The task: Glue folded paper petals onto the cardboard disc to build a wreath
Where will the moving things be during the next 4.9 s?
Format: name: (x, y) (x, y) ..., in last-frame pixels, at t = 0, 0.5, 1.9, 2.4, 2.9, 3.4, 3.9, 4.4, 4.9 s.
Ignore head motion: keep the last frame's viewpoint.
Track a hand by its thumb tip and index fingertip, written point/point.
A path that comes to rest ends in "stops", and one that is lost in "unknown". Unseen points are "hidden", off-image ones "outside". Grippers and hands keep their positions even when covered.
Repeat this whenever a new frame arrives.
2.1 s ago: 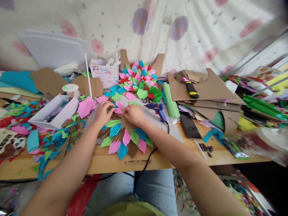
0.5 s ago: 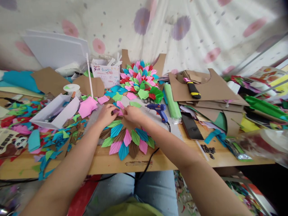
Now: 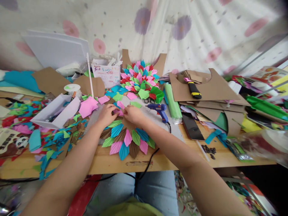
green paper petal: (136, 104) (136, 104) (134, 105) (135, 105) (135, 105) (133, 117) stops
left hand: (118, 112)/(119, 110) (118, 112)/(119, 110) (118, 111)/(120, 110) (113, 107)/(115, 105) (105, 103)/(107, 102) (125, 113)/(126, 113) (132, 122)/(133, 121) (132, 120)/(133, 120) (132, 119)/(133, 120)
right hand: (125, 114)/(125, 114) (125, 114)/(125, 114) (138, 111)/(136, 111) (139, 113)/(135, 110) (140, 113)/(135, 110) (143, 121)/(138, 120) (140, 121)/(138, 118) stops

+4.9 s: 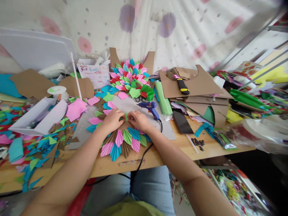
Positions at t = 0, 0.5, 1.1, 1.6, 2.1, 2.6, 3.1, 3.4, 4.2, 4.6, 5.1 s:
left hand: (123, 119)/(124, 120) (124, 119)/(123, 119) (123, 119)/(124, 119) (123, 118)/(124, 119) (123, 119)/(124, 119) (123, 118)/(125, 118) (123, 118)/(125, 117) (123, 118)/(124, 115) (118, 111)/(118, 109) (123, 114)/(122, 110) (124, 116)/(126, 115)

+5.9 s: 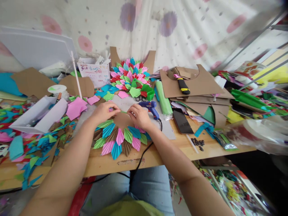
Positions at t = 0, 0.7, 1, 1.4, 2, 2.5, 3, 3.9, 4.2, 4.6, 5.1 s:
green paper petal: (122, 112) (119, 115) (118, 116) (122, 115) (123, 114) (124, 113) (125, 109) (115, 109) (116, 109) (116, 109) (112, 109)
left hand: (118, 111)/(117, 112) (124, 115)/(124, 117) (123, 116)/(121, 118) (119, 114)/(116, 116) (124, 111)/(122, 107) (127, 108)/(125, 105) (126, 109)/(123, 103) (98, 104)/(97, 101) (100, 105)/(100, 102) (101, 106)/(102, 103) (111, 111)/(113, 107)
right hand: (129, 113)/(128, 115) (127, 115)/(127, 116) (127, 116)/(126, 118) (129, 116)/(128, 117) (130, 115)/(129, 116) (129, 117)/(128, 118) (131, 114)/(131, 116) (122, 111)/(121, 112) (122, 112)/(121, 112) (122, 111)/(121, 111) (117, 112)/(118, 112)

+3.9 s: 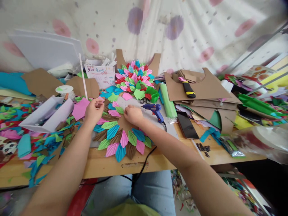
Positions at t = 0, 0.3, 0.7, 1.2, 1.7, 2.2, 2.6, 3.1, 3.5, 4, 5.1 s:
green paper petal: (120, 110) (120, 110) (120, 111) (116, 111) (114, 113) (110, 110) (108, 110) (108, 110) (108, 111) (108, 111) (117, 114)
blue hot glue gun: (155, 109) (155, 109) (155, 109) (155, 109) (155, 109) (154, 109) (148, 105) (135, 108) (135, 108) (135, 108) (152, 108)
left hand: (103, 105)/(102, 101) (105, 106)/(105, 103) (106, 107)/(107, 104) (116, 112)/(118, 108) (118, 114)/(119, 114) (114, 109)/(114, 110) (112, 109)/(111, 109) (112, 109)/(112, 110) (112, 109)/(111, 110) (112, 109)/(111, 110) (120, 113)/(121, 113)
right hand: (126, 113)/(126, 113) (126, 113)/(125, 113) (126, 113)/(125, 113) (121, 113)/(122, 113) (121, 114)/(122, 114) (155, 108)/(158, 106) (147, 111)/(148, 110) (133, 113)/(137, 112) (133, 113)/(138, 112) (133, 113)/(138, 111) (124, 115)/(124, 113)

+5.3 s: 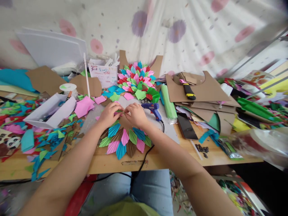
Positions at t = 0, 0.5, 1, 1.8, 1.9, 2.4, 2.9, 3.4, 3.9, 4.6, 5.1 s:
left hand: (122, 112)/(124, 111) (123, 114)/(123, 115) (121, 114)/(119, 115) (120, 108)/(118, 105) (120, 109)/(120, 107) (122, 113)/(125, 109) (116, 106)/(117, 101) (110, 104)/(112, 101) stops

